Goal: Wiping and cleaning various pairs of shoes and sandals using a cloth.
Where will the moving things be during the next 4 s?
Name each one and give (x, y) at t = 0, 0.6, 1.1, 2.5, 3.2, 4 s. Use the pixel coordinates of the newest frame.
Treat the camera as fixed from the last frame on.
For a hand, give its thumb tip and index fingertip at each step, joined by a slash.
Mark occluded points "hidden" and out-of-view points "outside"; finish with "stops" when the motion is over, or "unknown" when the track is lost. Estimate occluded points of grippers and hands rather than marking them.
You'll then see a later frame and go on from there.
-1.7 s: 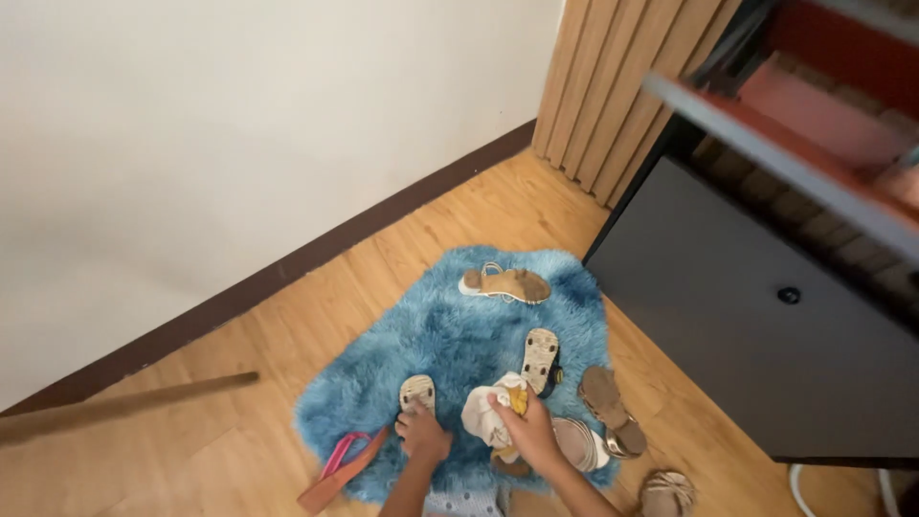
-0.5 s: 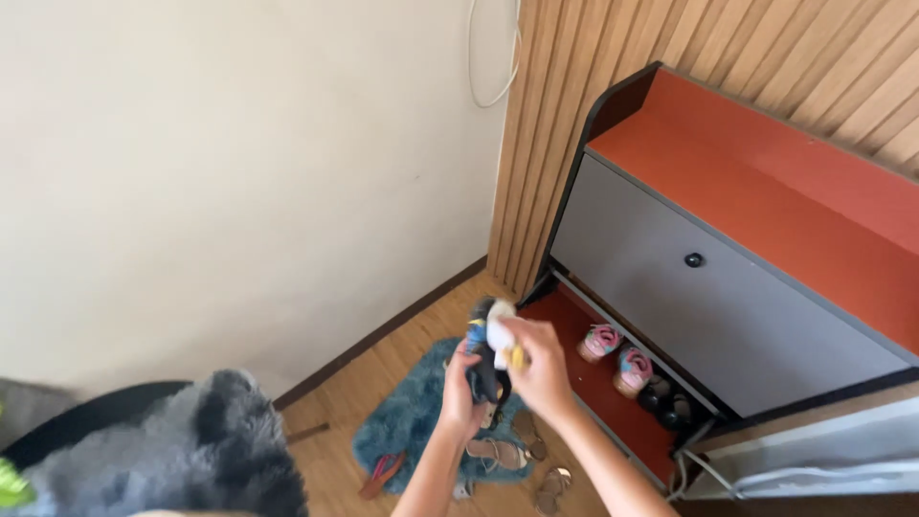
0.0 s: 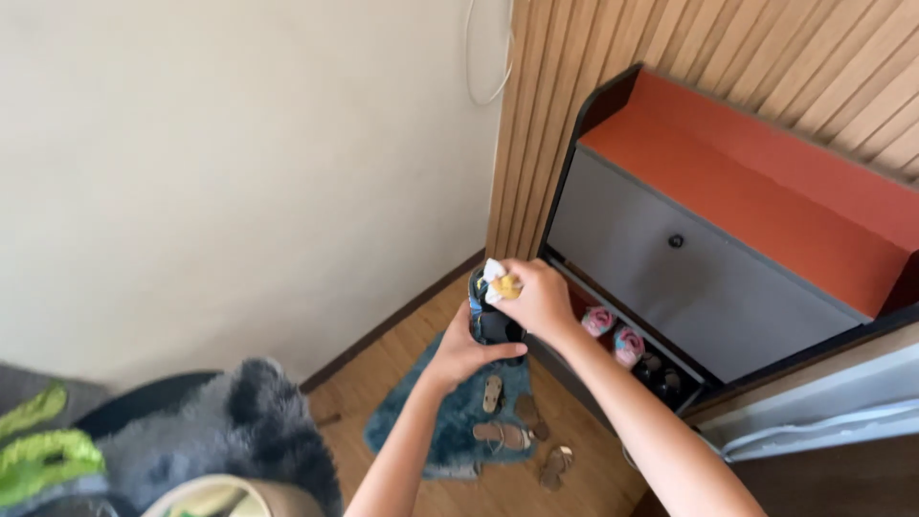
white cloth with yellow straps: (500, 283) (532, 262) (552, 265) (508, 319) stops
black and blue Batman sandal: (492, 316) (498, 292) (489, 273) (485, 283) (488, 280) (483, 294)
left hand: (531, 357)/(504, 306) (495, 308)/(489, 277) (497, 289)/(484, 262) (467, 291)/(464, 290) (463, 280)/(486, 279) (478, 284)/(499, 285)
right hand: (490, 298)/(499, 269) (526, 265)/(531, 239) (554, 269)/(557, 240) (503, 328)/(503, 297) (505, 302)/(503, 280) (505, 298)/(504, 283)

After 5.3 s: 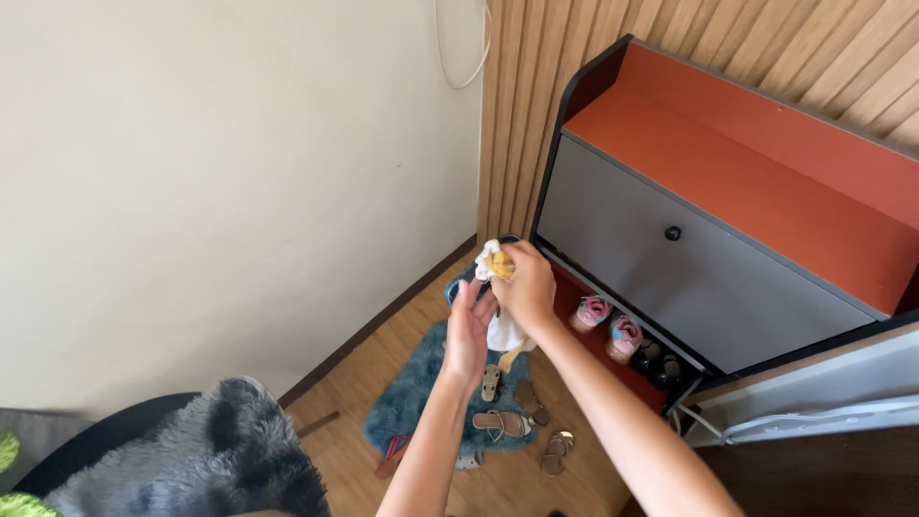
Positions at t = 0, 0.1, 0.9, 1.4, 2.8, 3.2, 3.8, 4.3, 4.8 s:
white cloth with yellow straps: (497, 290) (499, 297) (488, 289) (555, 259) (478, 303) (491, 283) (484, 308) (484, 302) (525, 231)
black and blue Batman sandal: (467, 281) (473, 278) (502, 255) (464, 258) (451, 258) (453, 262) (440, 261) (449, 260) (442, 267)
left hand: (457, 283)/(478, 274) (442, 280)/(473, 273) (446, 274)/(484, 265) (410, 272)/(440, 267) (458, 279)/(441, 271) (458, 267)/(440, 266) (410, 274)/(433, 259) (418, 268)/(434, 260) (409, 262)/(435, 251)
right hand: (495, 277)/(496, 254) (493, 278)/(491, 264) (483, 280)/(483, 270) (565, 240)/(575, 223) (475, 316)/(465, 295) (490, 289)/(488, 272) (484, 293)/(483, 278) (481, 304)/(477, 287) (523, 216)/(532, 197)

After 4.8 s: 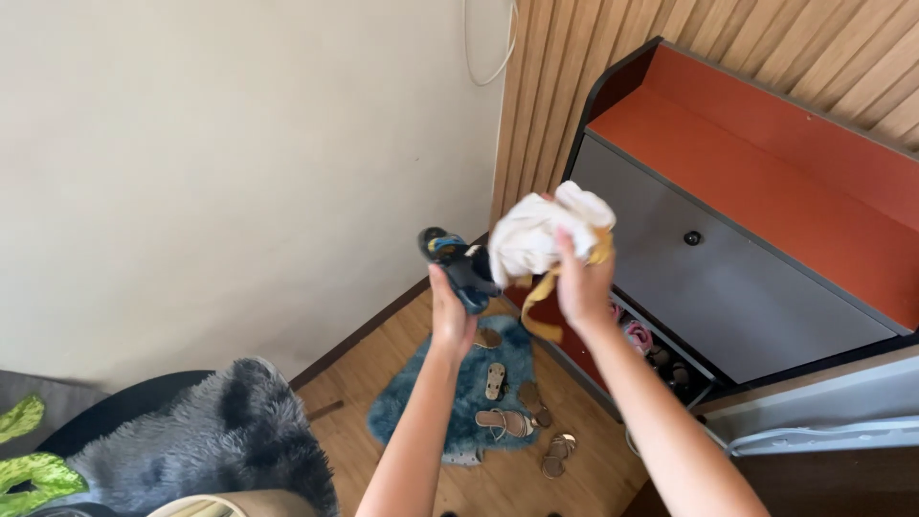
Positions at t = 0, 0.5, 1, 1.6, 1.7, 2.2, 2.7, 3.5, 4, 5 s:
white cloth with yellow straps: (547, 236) (518, 226) (541, 226) (566, 242) (568, 248) (537, 286) (522, 285) (533, 277) (550, 307) (531, 305)
black and blue Batman sandal: (459, 267) (493, 276) (513, 290) (485, 295) (483, 295) (494, 318) (491, 311) (506, 295) (507, 312) (484, 300)
left hand: (427, 261)/(452, 251) (470, 271)/(501, 274) (483, 271)/(506, 284) (457, 276)/(479, 291) (454, 275)/(478, 290) (485, 282)/(496, 298) (483, 278)/(497, 289) (497, 284)/(510, 283) (494, 295)/(504, 301) (480, 279)/(488, 299)
right hand: (546, 220)/(556, 201) (508, 241)/(534, 214) (526, 249)/(550, 210) (573, 212)/(572, 202) (567, 219)/(571, 202) (527, 297)/(526, 253) (513, 289)/(506, 254) (525, 261)/(527, 245) (534, 299)/(536, 272) (508, 288)/(516, 264)

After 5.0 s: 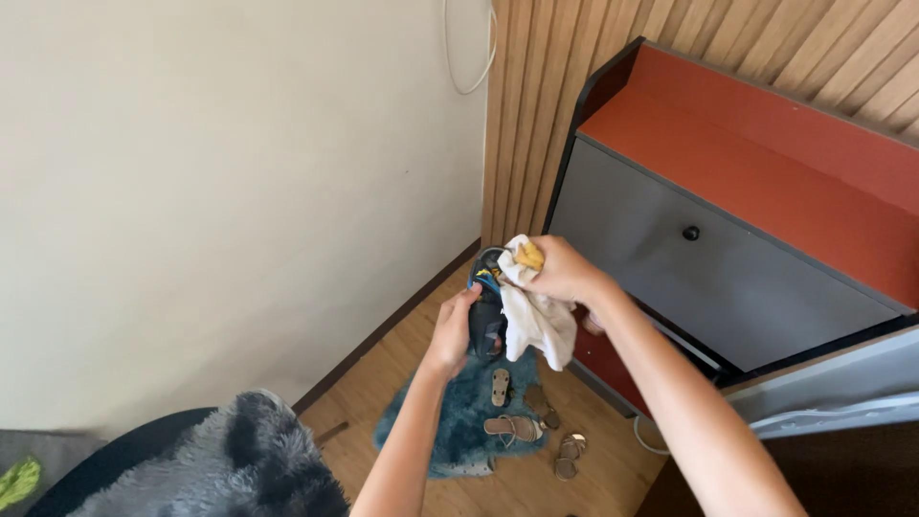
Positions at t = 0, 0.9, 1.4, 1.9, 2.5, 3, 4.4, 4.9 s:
white cloth with yellow straps: (533, 304) (526, 314) (561, 325) (568, 382) (570, 381) (565, 380) (522, 417) (518, 379)
black and blue Batman sandal: (487, 303) (492, 322) (518, 303) (545, 332) (567, 329) (588, 291) stops
black and blue Batman sandal: (501, 388) (501, 388) (501, 388) (501, 388) (501, 388) hidden (491, 398) (485, 342)
left hand: (480, 282)/(490, 302) (495, 306)/(505, 325) (499, 331)/(493, 311) (531, 343)/(522, 333) (548, 351)/(545, 324) (524, 335)/(526, 317) (496, 401)/(486, 409) (474, 359)/(499, 346)
right hand: (509, 288)/(514, 264) (525, 288)/(527, 286) (581, 308)/(580, 308) (569, 359)/(575, 358) (580, 352)/(583, 359) (568, 353)/(566, 352) (521, 403)/(526, 400) (525, 371)/(526, 363)

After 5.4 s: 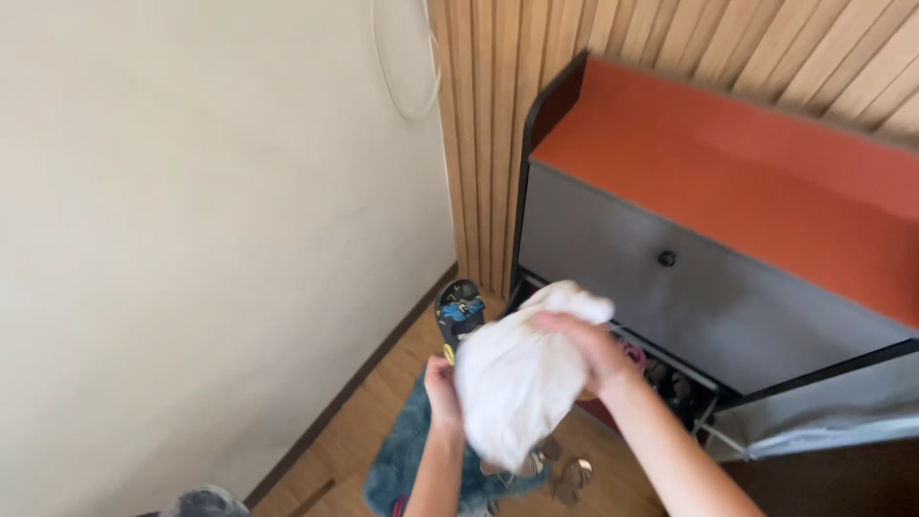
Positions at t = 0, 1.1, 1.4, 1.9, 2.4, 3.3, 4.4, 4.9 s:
white cloth with yellow straps: (523, 373) (506, 397) (531, 405) (531, 393) (537, 400) (540, 384) (527, 388) (527, 386)
black and blue Batman sandal: (459, 316) (513, 319) (517, 332) (516, 328) (512, 352) (533, 329) (540, 330) (518, 324)
left hand: (445, 362)/(457, 363) (475, 354)/(470, 298) (499, 343)/(503, 357) (503, 344)/(508, 366) (492, 342)/(507, 357) (507, 352)/(511, 350) (490, 334)/(531, 343) (458, 329)/(511, 326)
right hand: (540, 324)/(533, 303) (507, 350)/(527, 350) (518, 392)/(515, 356) (500, 377)/(517, 360) (520, 386)/(531, 376) (526, 361)/(532, 351) (522, 368)/(529, 357) (541, 377)/(537, 354)

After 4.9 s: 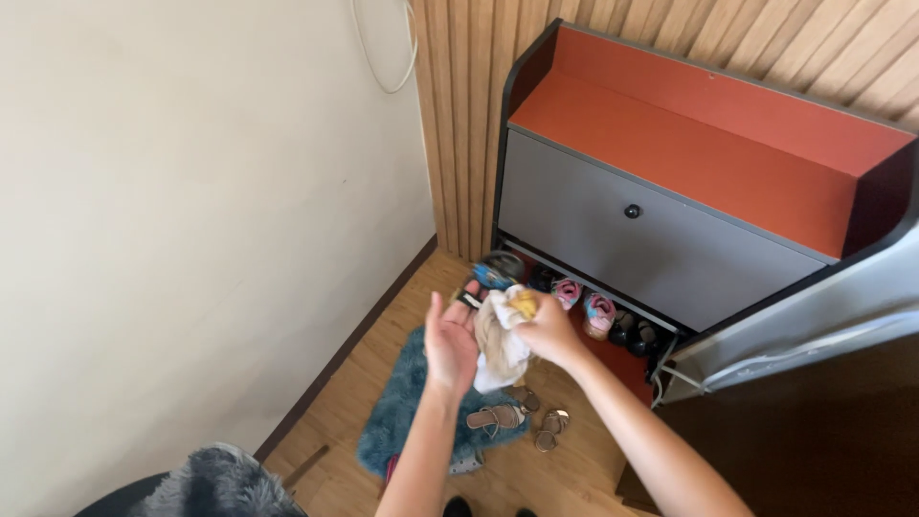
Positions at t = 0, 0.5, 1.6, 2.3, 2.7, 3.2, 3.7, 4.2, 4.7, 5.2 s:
white cloth with yellow straps: (501, 336) (507, 298) (517, 291) (544, 281) (595, 250) (524, 285) (508, 291) (527, 298) (535, 281) (493, 297)
black and blue Batman sandal: (490, 279) (468, 269) (478, 269) (515, 265) (510, 268) (507, 262) (483, 283) (492, 281) (474, 257) (461, 253)
left hand: (434, 287)/(483, 281) (465, 272)/(499, 269) (441, 274)/(493, 259) (484, 267)/(517, 253) (471, 278)/(492, 259) (481, 276)/(501, 252) (454, 285)/(483, 264) (504, 306)/(503, 306) (442, 268)/(449, 255) (429, 277)/(446, 267)
right hand: (514, 327)/(510, 307) (503, 251)/(517, 243) (509, 256)/(517, 259) (554, 239)/(557, 247) (637, 184)/(604, 195) (522, 282)/(520, 263) (511, 277)/(511, 267) (506, 252)/(522, 258) (523, 244)/(533, 239) (489, 294)/(488, 281)

